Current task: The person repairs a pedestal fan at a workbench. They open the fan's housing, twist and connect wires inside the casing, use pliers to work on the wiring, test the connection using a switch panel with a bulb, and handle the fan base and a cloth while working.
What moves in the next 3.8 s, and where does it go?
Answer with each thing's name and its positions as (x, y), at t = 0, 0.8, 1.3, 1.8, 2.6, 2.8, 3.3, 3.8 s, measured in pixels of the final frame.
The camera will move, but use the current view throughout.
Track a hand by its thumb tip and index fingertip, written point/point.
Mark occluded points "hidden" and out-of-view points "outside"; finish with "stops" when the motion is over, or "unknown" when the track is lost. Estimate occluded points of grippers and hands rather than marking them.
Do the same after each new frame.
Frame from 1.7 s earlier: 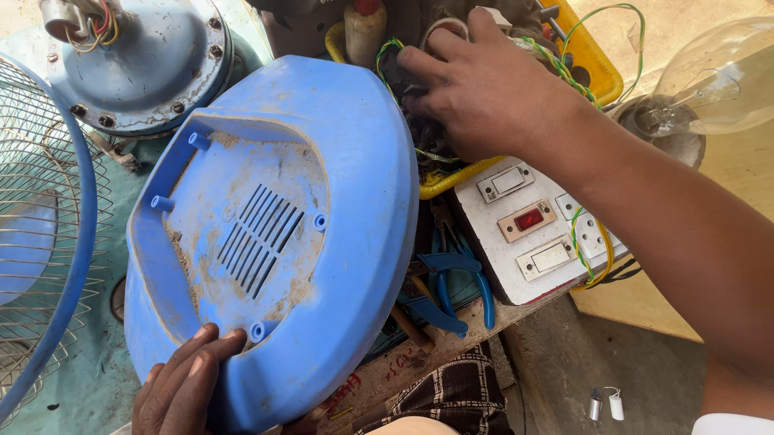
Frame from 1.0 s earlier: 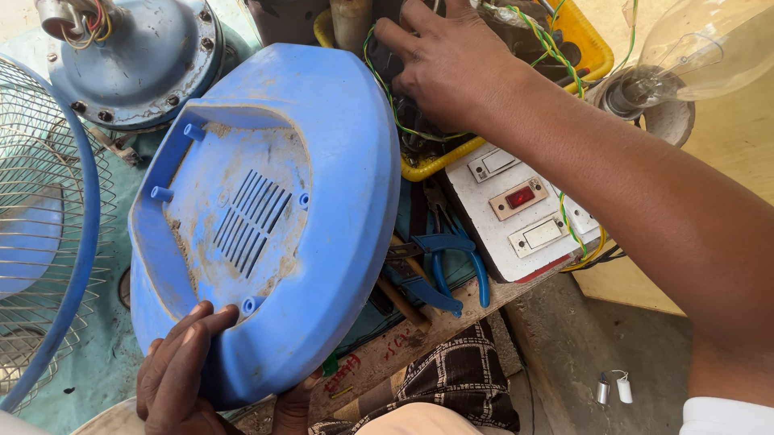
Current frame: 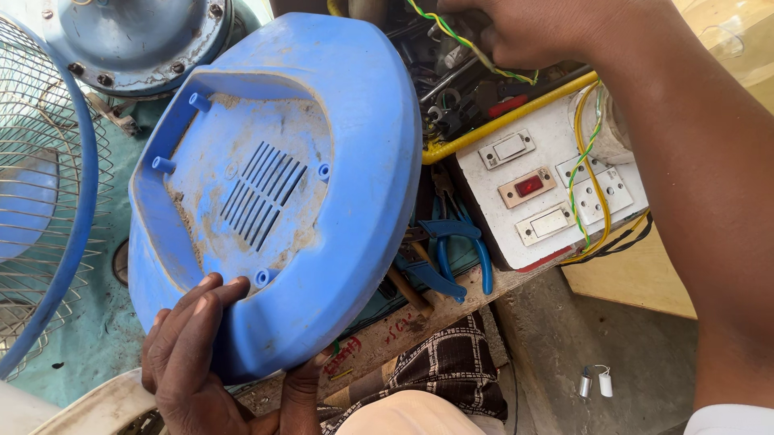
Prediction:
blue plastic fan base: (276, 193) (268, 195) (271, 200) (271, 200) (274, 209) (268, 226) (288, 241) (288, 241)
green-yellow twisted wire with white plug: (466, 46) (468, 106) stops
flat metal file: hidden (431, 22) (433, 23) (435, 14) outside (430, 83) (466, 140) (466, 140)
clear light bulb in holder: (720, 42) (720, 42) (720, 42) (720, 42) (720, 42) (720, 42) (631, 147) (626, 152)
left hand: (320, 337)/(206, 302) (317, 340)/(220, 308) (316, 361)/(228, 311) (318, 359)/(242, 316) (340, 340)/(310, 282) (359, 394)/(319, 345) outside outside/(390, 426)
right hand: (497, 45)/(436, 14) (465, 94)/(420, 54) (490, 114)/(406, 45) unknown

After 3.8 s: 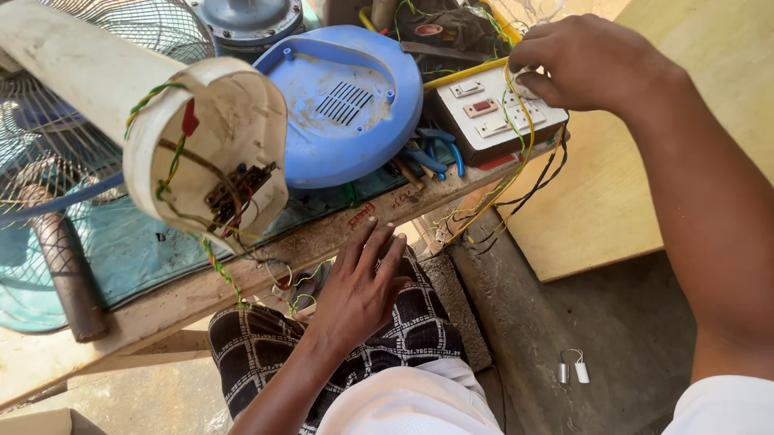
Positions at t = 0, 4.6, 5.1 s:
clear light bulb in holder: (532, 75) (561, 21) (561, 21)
right hand: (525, 80)/(516, 71) (449, 83)/(449, 59) (465, 37)/(456, 2)

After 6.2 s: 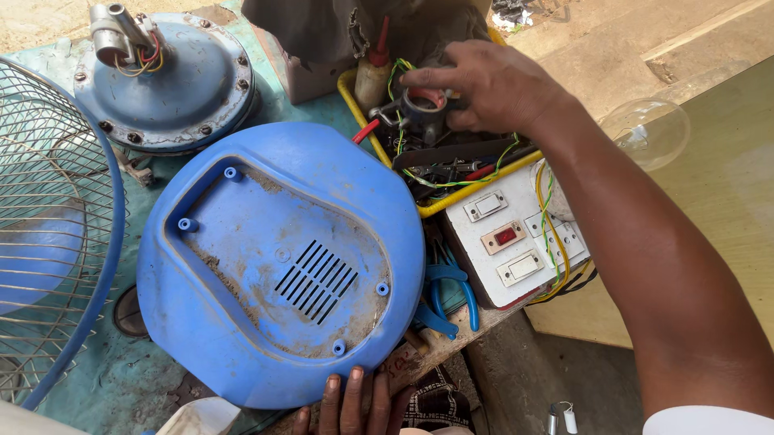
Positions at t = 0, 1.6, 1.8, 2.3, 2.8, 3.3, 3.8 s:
flat metal file: (453, 152) (439, 139) (441, 140) (437, 125) (450, 105) (436, 125) (432, 127)
black ring-shaped part with red lining: (423, 103) (411, 155) stops
right hand: (452, 123)/(406, 83) (470, 141)/(466, 139) (463, 163)/(465, 134) (463, 142)/(458, 113) (461, 134)/(487, 116) (488, 156)/(460, 137) (480, 150)/(459, 137)

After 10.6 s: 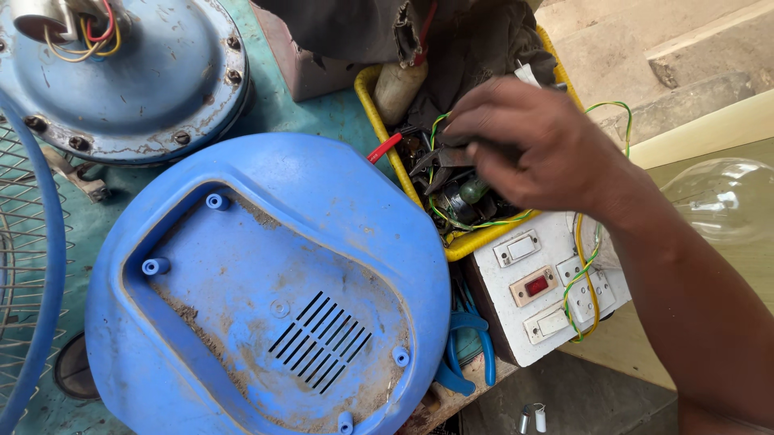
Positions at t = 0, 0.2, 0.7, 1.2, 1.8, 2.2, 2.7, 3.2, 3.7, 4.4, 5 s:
dark frayed rag: (490, 60) (478, 70) (530, 79) (679, 24) outside (204, 3) (130, 139) stops
green-yellow twisted wire with white plug: (593, 111) (593, 111) (593, 111) (593, 111) (593, 111) (593, 111) (593, 111) (593, 111) (520, 148) (759, 227) outside
flat metal file: (457, 157) (516, 164) stops
right hand: (472, 150)/(452, 128) (461, 91)/(481, 29) (558, 52)/(579, 68) outside outside unknown

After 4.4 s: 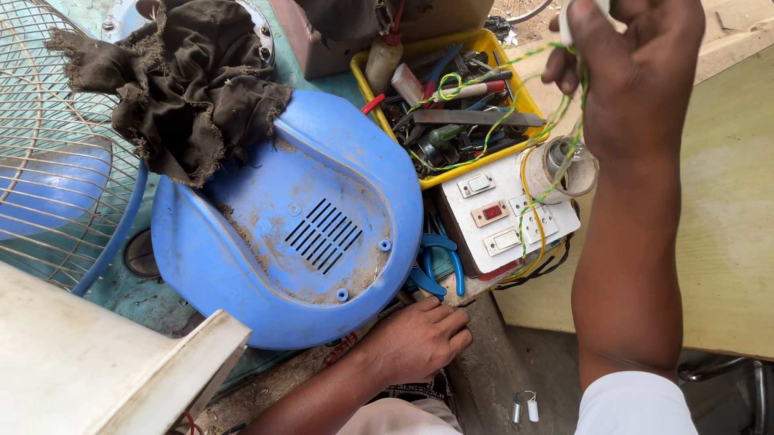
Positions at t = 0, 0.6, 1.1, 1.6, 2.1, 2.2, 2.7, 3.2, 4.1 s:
green-yellow twisted wire with white plug: (562, 73) (612, 101) (542, 269) (524, 313) (515, 333) (504, 331) (478, 324) (478, 324) hidden
left hand: (436, 366)/(455, 340) (433, 360)/(455, 336) (436, 354)/(451, 335) (440, 350)/(450, 334) (436, 348)/(444, 335) (431, 350)/(441, 334) (440, 355)/(449, 334) (448, 352)/(451, 339) (447, 351)/(452, 337)
right hand: (579, 15)/(593, 6) outside unknown

